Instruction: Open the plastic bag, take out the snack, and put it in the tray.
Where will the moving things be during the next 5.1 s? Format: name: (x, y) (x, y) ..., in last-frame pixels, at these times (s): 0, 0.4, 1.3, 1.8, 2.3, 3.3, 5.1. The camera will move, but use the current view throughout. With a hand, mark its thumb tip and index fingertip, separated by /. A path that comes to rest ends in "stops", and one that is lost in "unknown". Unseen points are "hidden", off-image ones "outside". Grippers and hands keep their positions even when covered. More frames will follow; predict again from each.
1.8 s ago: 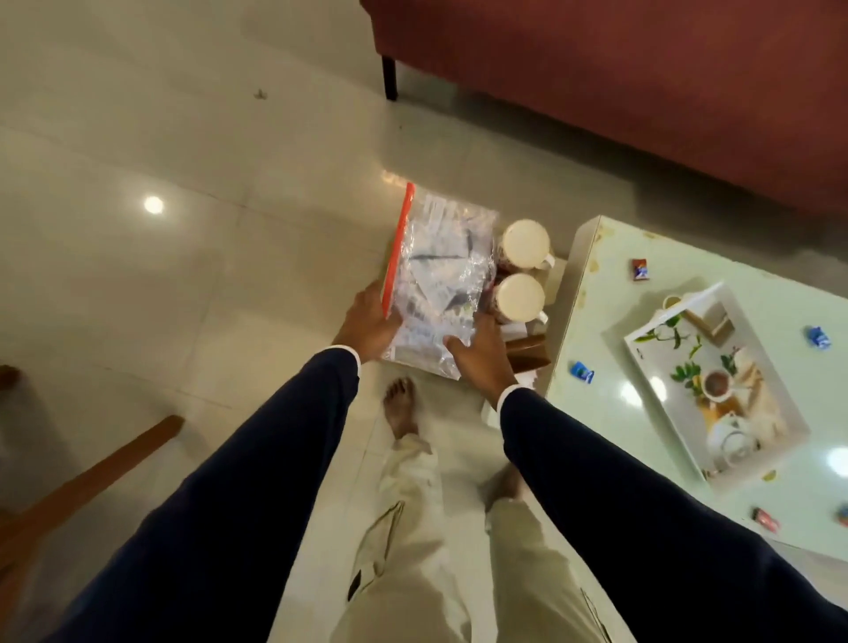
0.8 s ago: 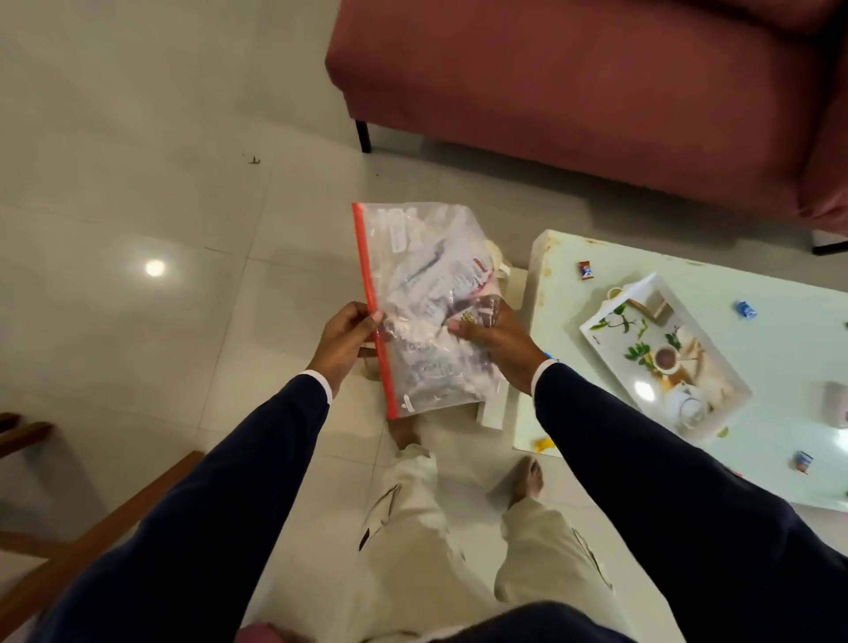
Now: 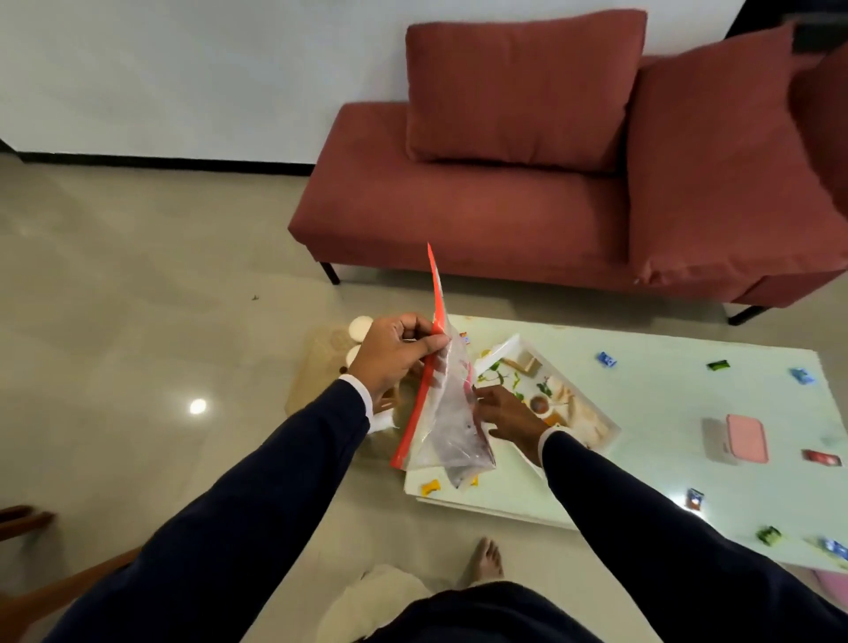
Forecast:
clear plastic bag with red zip: (445, 404) (482, 441) outside (779, 641) outside (728, 571) hidden
left hand: (445, 342)/(442, 342) (443, 376)/(439, 373) (528, 547)/(531, 549) (710, 560)/(716, 562) (719, 554)/(723, 560) (640, 525)/(642, 535) unknown
right hand: (466, 410)/(470, 397) (436, 377)/(447, 371) (549, 553)/(534, 544) (730, 564)/(703, 550) (752, 575)/(730, 565) (747, 505)/(746, 496) unknown

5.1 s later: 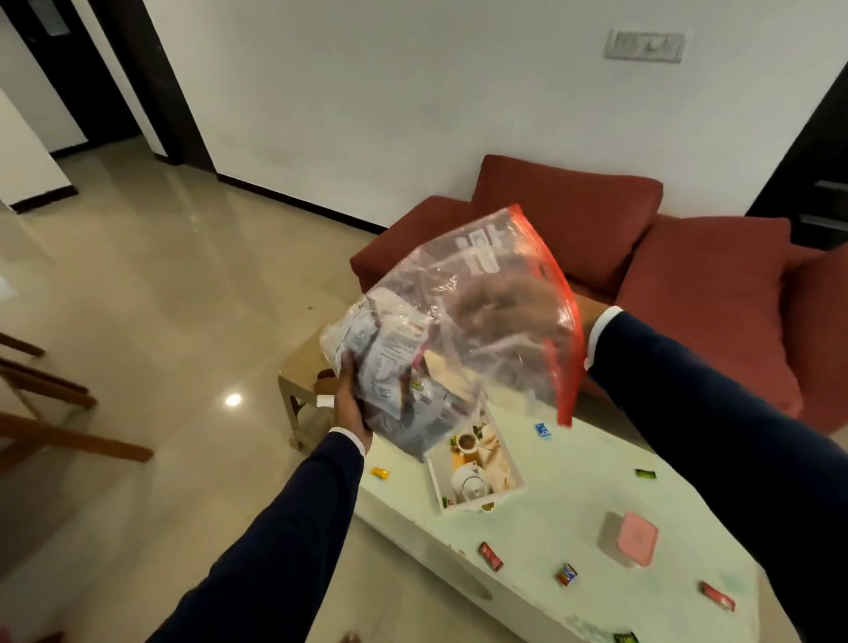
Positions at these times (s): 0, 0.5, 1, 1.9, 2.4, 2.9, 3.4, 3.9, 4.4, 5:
clear plastic bag with red zip: hidden hidden (375, 330) (340, 398) (355, 422) (373, 425) (380, 403) (371, 399) (375, 420) (378, 454)
pink snack packet: hidden hidden (358, 280) (443, 383) (432, 386) (419, 387) stops
black salted peanuts packet: hidden hidden hidden (304, 363) (317, 387) (329, 386) (331, 384) (322, 389) (322, 392) (344, 407)
maroon and yellow snack packet: hidden hidden hidden (305, 388) (317, 412) (329, 411) (332, 410) (323, 415) (323, 418) (335, 440)
pink snack packet: hidden hidden hidden (303, 413) (318, 438) (332, 439) (336, 438) (329, 442) (329, 444) (329, 468)

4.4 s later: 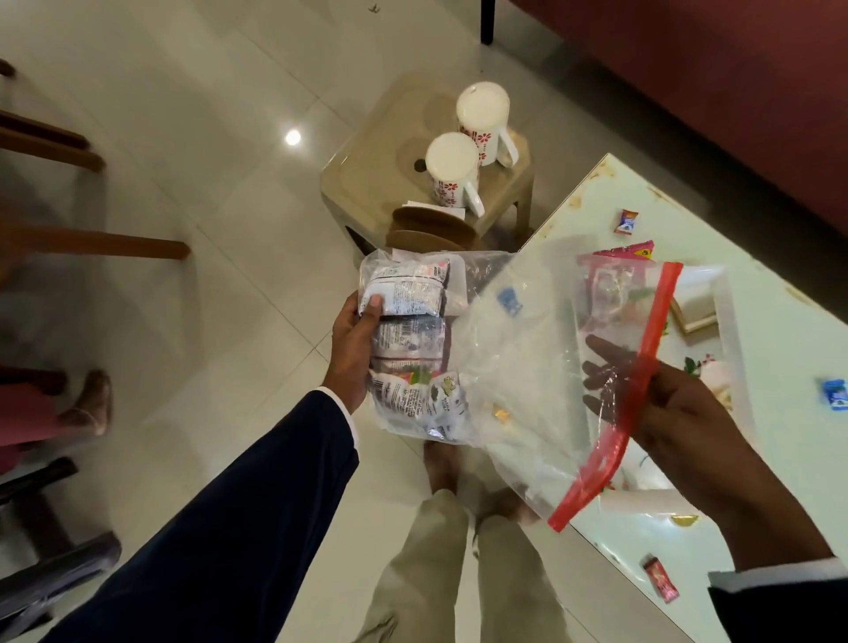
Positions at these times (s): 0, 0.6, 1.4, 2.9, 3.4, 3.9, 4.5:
clear plastic bag with red zip: (517, 365) (522, 460) (508, 404) (644, 501) (678, 502) (585, 444) (508, 442)
black salted peanuts packet: (408, 288) (461, 361) (752, 316) (693, 278) stops
maroon and yellow snack packet: (409, 339) (432, 400) (430, 368) (546, 408) (609, 407) (641, 458) (737, 338)
pink snack packet: (420, 402) (422, 466) (434, 432) (537, 474) (561, 478) (491, 427) (435, 433)
left hand: (378, 297)/(384, 292) (428, 329)/(443, 360) (409, 318)/(423, 327) (545, 364)/(556, 373) (550, 394)/(568, 411) (479, 361)/(493, 385) (423, 369)/(435, 388)
right hand: (598, 394)/(587, 363) (461, 387)/(459, 338) (750, 336)/(768, 314) unknown

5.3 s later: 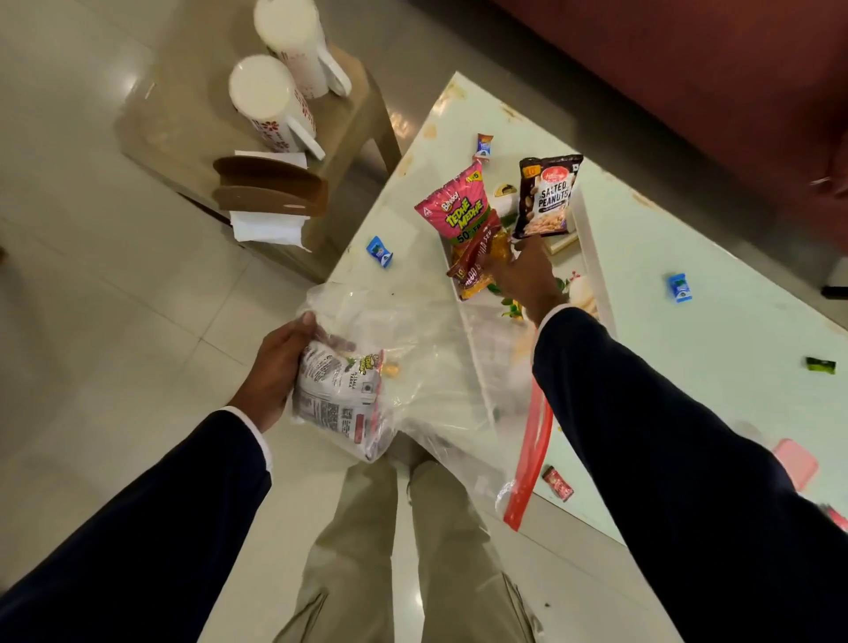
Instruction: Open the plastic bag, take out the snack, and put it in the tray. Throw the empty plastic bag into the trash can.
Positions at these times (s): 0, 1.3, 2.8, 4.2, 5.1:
clear plastic bag with red zip: (424, 391) (559, 435) (353, 317) (619, 636) outside
pink snack packet: (341, 395) (464, 391) (558, 229) stops
left hand: (315, 316)/(332, 333) (463, 298)/(474, 318) (444, 227)/(418, 236) outside/(715, 433) outside
right hand: (478, 256)/(513, 246) (487, 386)/(470, 382) (589, 184)/(562, 218) (651, 536)/(609, 450) outside

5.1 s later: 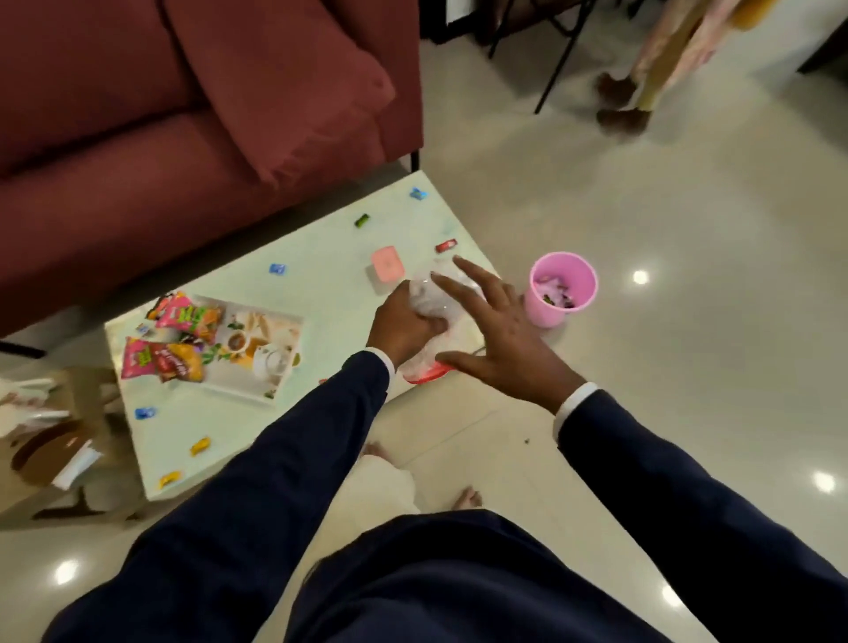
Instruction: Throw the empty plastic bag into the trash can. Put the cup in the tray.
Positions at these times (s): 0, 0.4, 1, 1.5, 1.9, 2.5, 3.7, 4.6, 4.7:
clear plastic bag with red zip: (435, 318) (574, 284) (602, 245) (598, 233) (573, 262) (559, 267) (643, 232) hidden hidden
left hand: (450, 319)/(441, 291) (573, 311)/(576, 289) (608, 260)/(593, 234) (603, 249)/(593, 234) (569, 271)/(567, 261) (558, 268)/(561, 262) (491, 285)/(445, 263) (209, 460)/(130, 461) (174, 462)/(93, 464)
right hand: (438, 357)/(440, 278) (550, 311)/(574, 252) (603, 258)/(616, 230) (593, 235)/(597, 230) (587, 270)/(585, 259) (567, 277)/(574, 269) (509, 252)/(472, 215) (212, 408)/(154, 374) (183, 410)/(129, 376)

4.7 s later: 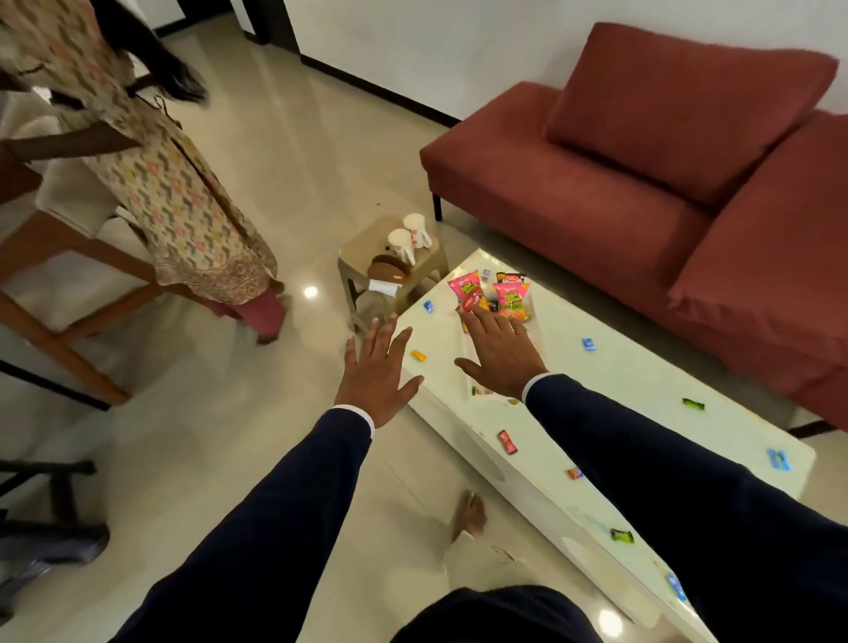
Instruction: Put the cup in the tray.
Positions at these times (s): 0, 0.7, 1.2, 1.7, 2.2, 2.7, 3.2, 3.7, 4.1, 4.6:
white mug with red flowers: (401, 245) (401, 245) (401, 245) (403, 243) (401, 240) (439, 257) (485, 320) (486, 327) (487, 325) (483, 321)
white mug with red flowers: (416, 229) (416, 229) (416, 229) (412, 230) (421, 228) (510, 275) (525, 336) (512, 333) (517, 326) (516, 319)
left hand: (418, 374)/(404, 326) (403, 258)/(400, 235) (400, 231)/(394, 218) (409, 250)/(403, 225) (409, 243)/(401, 227) (445, 253)/(437, 248) (500, 323)/(488, 308) (499, 341)/(487, 312) (492, 341)/(488, 312) (474, 336)/(479, 307)
right hand: (455, 360)/(465, 313) (441, 253)/(453, 229) (417, 228)/(426, 212) (409, 234)/(404, 216) (416, 235)/(422, 216) (494, 264)/(520, 271) (519, 342)/(530, 319) (520, 338)/(514, 313) (510, 335)/(522, 310) (511, 322)/(519, 304)

